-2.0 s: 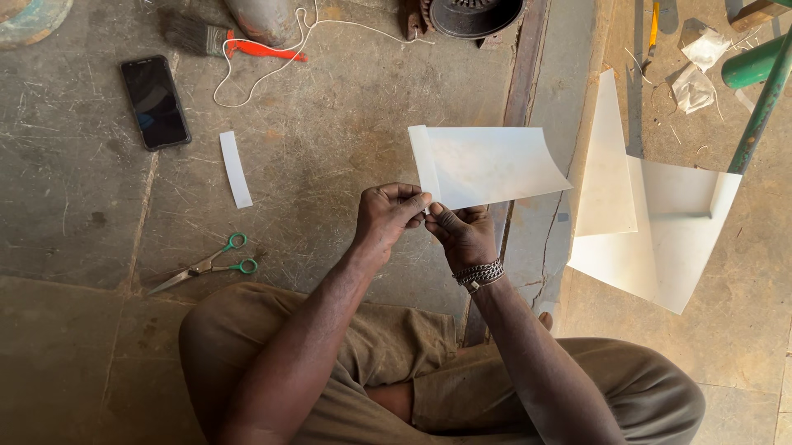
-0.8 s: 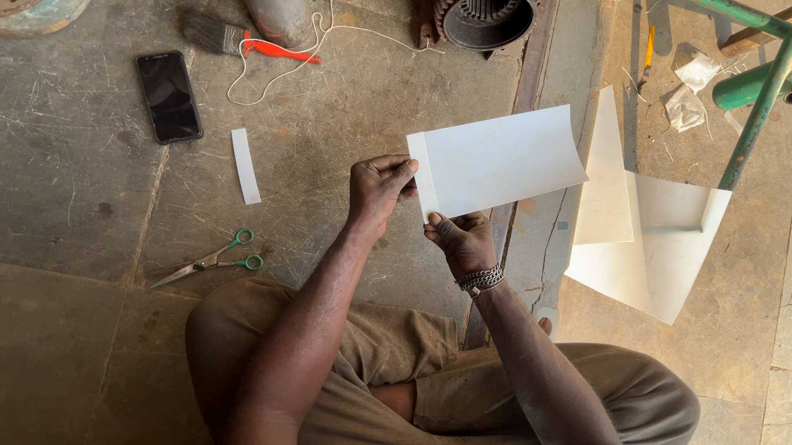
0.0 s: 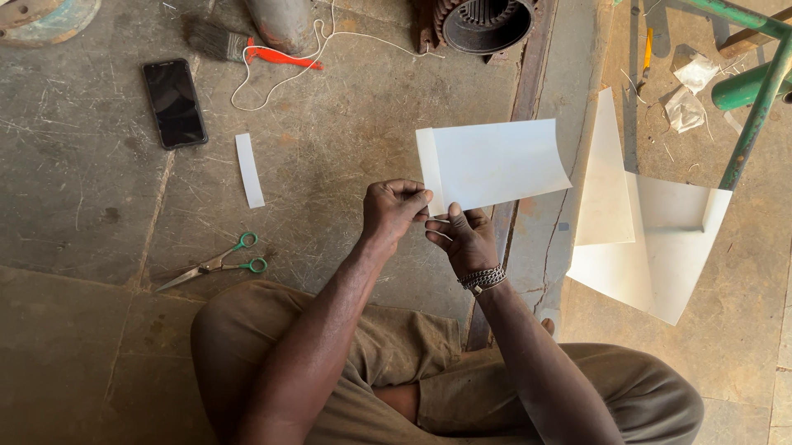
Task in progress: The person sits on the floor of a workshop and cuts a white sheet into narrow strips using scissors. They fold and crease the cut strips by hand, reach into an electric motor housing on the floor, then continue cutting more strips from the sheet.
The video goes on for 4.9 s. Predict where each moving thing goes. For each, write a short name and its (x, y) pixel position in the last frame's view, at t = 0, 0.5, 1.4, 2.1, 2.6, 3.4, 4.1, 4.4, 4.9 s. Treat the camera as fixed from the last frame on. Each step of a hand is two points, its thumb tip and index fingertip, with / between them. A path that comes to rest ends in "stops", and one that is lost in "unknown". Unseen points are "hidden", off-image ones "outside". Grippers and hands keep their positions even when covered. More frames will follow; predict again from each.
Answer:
white rectangular sheet: (494, 166) (415, 115) (446, 77) (405, 43) (421, 94) (431, 101) (434, 99) (422, 84) (432, 194)
green-handled scissors: (213, 265) (190, 261) (422, 252) (403, 258) (404, 234) (400, 223) (396, 222) (391, 253) (353, 314)
left hand: (426, 193)/(425, 192) (409, 151)/(407, 149) (365, 138)/(364, 134) (335, 123)/(333, 122) (363, 145)/(361, 141) (367, 150)/(365, 146) (368, 152)/(367, 149) (356, 145)/(357, 142) (351, 196)/(350, 193)
right hand: (455, 210)/(447, 213) (239, 271)/(217, 261) (446, 261)/(447, 253) (418, 304)/(421, 288) (416, 298)/(409, 272) (408, 291)/(403, 269) (406, 289)/(403, 270) (402, 295)/(405, 276) (378, 311)/(385, 312)

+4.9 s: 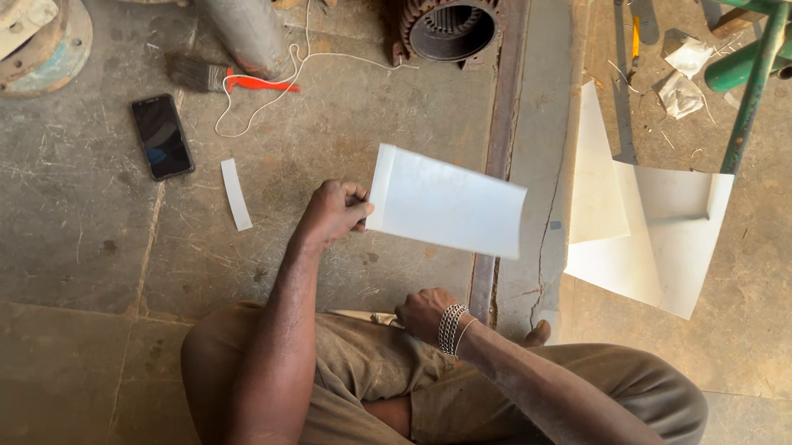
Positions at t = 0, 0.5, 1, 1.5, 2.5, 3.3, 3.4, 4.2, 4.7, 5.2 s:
white rectangular sheet: (445, 200) (382, 297) (366, 290) stops
narrow white strip: hidden (323, 203) (489, 196) (505, 212) (514, 235) (504, 242) (511, 238) (497, 253) (492, 254) (497, 249)
green-handled scissors: (381, 318) (385, 324) (391, 334) stops
left hand: (369, 209)/(369, 206) (313, 219)/(312, 219) (429, 202)/(430, 195) (443, 218)/(445, 214) (444, 239)/(449, 233) (444, 231)/(444, 231) (450, 235)/(449, 233) (438, 232)/(440, 227) (437, 231)/(440, 229) (430, 226)/(435, 223)
right hand: (404, 315)/(410, 316) (383, 311)/(368, 249) (471, 194)/(465, 186) (462, 222)/(457, 224) (457, 241)/(461, 246) (456, 228)/(452, 244) (459, 224)/(456, 245) (446, 228)/(454, 244) stops

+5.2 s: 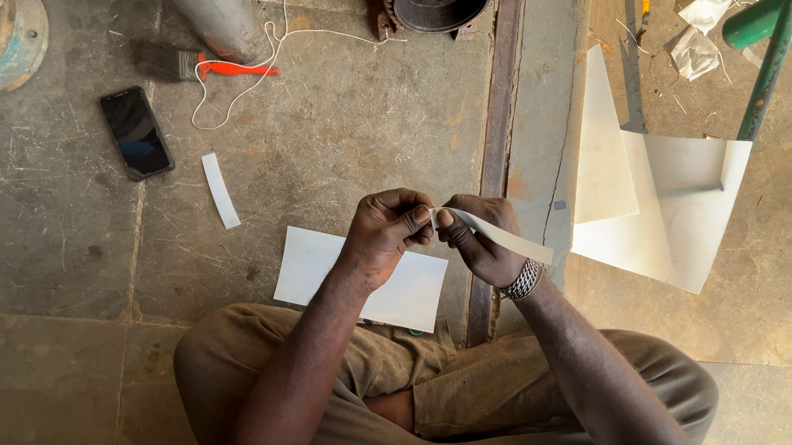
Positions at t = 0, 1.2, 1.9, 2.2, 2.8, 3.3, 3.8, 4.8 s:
narrow white strip: (495, 232) (490, 209) (464, 207) (468, 205) (468, 204) (468, 203) (427, 197) (510, 198)
left hand: (424, 210)/(429, 207) (432, 194)/(432, 216) (413, 199)/(412, 219) (414, 200)/(423, 216) (424, 199)/(422, 218) (426, 195)/(418, 215) (418, 188)/(414, 177) (441, 209)/(448, 208)
right hand: (440, 213)/(446, 231) (453, 203)/(438, 219) (431, 207)/(420, 227) (435, 203)/(424, 222) (434, 201)/(421, 220) (437, 198)/(422, 215) (437, 225)/(441, 223) (464, 207)/(460, 215)

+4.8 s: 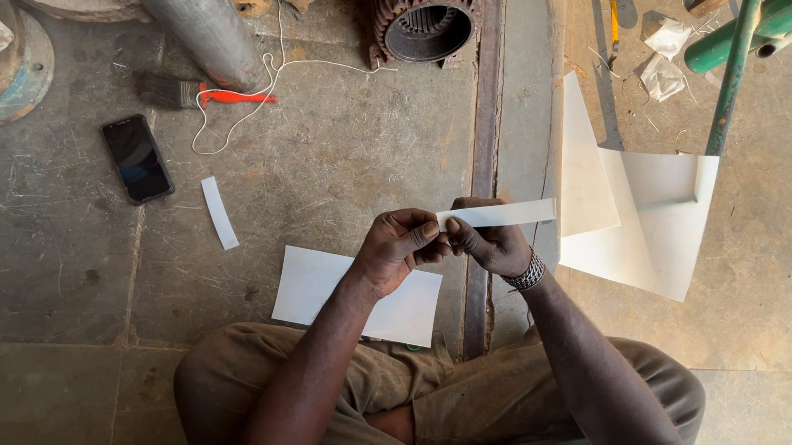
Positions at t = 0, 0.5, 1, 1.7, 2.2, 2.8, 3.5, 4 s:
narrow white strip: (496, 215) (490, 224) (484, 228) (486, 226) (475, 239) (478, 237) (481, 227) (475, 219)
left hand: (432, 227)/(438, 226) (434, 230)/(437, 225) (430, 226)/(436, 223) (422, 226)/(429, 221) (425, 224)/(429, 224) (418, 223)/(421, 221) (425, 215)/(425, 234) (422, 213)/(422, 233)
right hand: (453, 225)/(449, 233) (439, 230)/(442, 229) (433, 228)/(435, 229) (437, 219)/(437, 235) (427, 223)/(433, 235) (426, 224)/(431, 240) (440, 218)/(429, 235) (441, 217)/(430, 235)

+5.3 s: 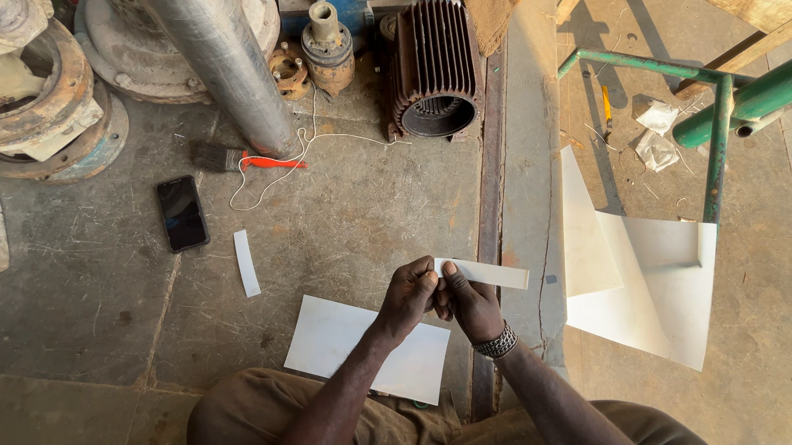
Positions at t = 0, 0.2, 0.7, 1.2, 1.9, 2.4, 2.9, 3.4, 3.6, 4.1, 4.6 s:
narrow white strip: (481, 272) (475, 279) (474, 276) (444, 278) (400, 242) (388, 234) (363, 202) (356, 168) (361, 175) (352, 189) (352, 189)
left hand: (433, 271)/(434, 291) (432, 273)/(431, 293) (430, 276)/(429, 292) (465, 278)/(437, 251) (405, 250)/(392, 232) (434, 260)/(422, 230) (416, 242)/(393, 206) (404, 216)/(385, 180) (404, 220)/(387, 188) (402, 234)/(384, 210) (402, 244)/(384, 221)
right hand: (452, 266)/(441, 286) (443, 273)/(434, 292) (444, 272)/(433, 288) (461, 291)/(463, 281) (443, 288)/(444, 240) (433, 282)/(434, 231) (435, 284)/(447, 252) (474, 262)/(500, 239) (485, 265)/(517, 251) (499, 258)/(521, 253) (541, 233)/(549, 236)

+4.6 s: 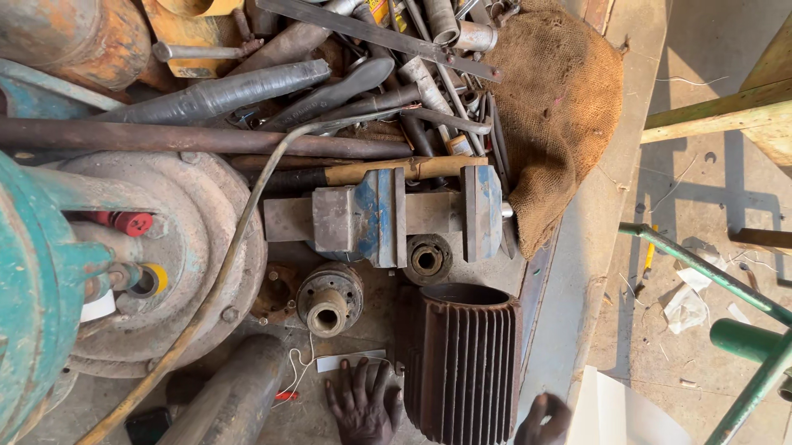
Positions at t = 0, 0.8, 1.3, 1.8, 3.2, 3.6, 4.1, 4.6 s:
narrow white strip: (351, 360) (351, 360) (351, 360) (351, 360) (359, 320) (375, 414) (383, 421) (387, 421)
flat steel hacksaw blade: (384, 38) (383, 34) (380, 47) (408, 38) outside outside outside outside
left hand: (399, 391)/(383, 362) (400, 387)/(384, 355) (400, 387)/(385, 355) (400, 385)/(382, 354) (401, 334)/(391, 310) (407, 429)/(405, 401) (420, 436)/(415, 408) (429, 440)/(423, 409)
right hand: (547, 391)/(554, 390) (390, 41)/(403, 16) (413, 68)/(406, 42) (421, 44)/(412, 18) outside outside (458, 417)/(455, 398) (434, 413)/(431, 400)

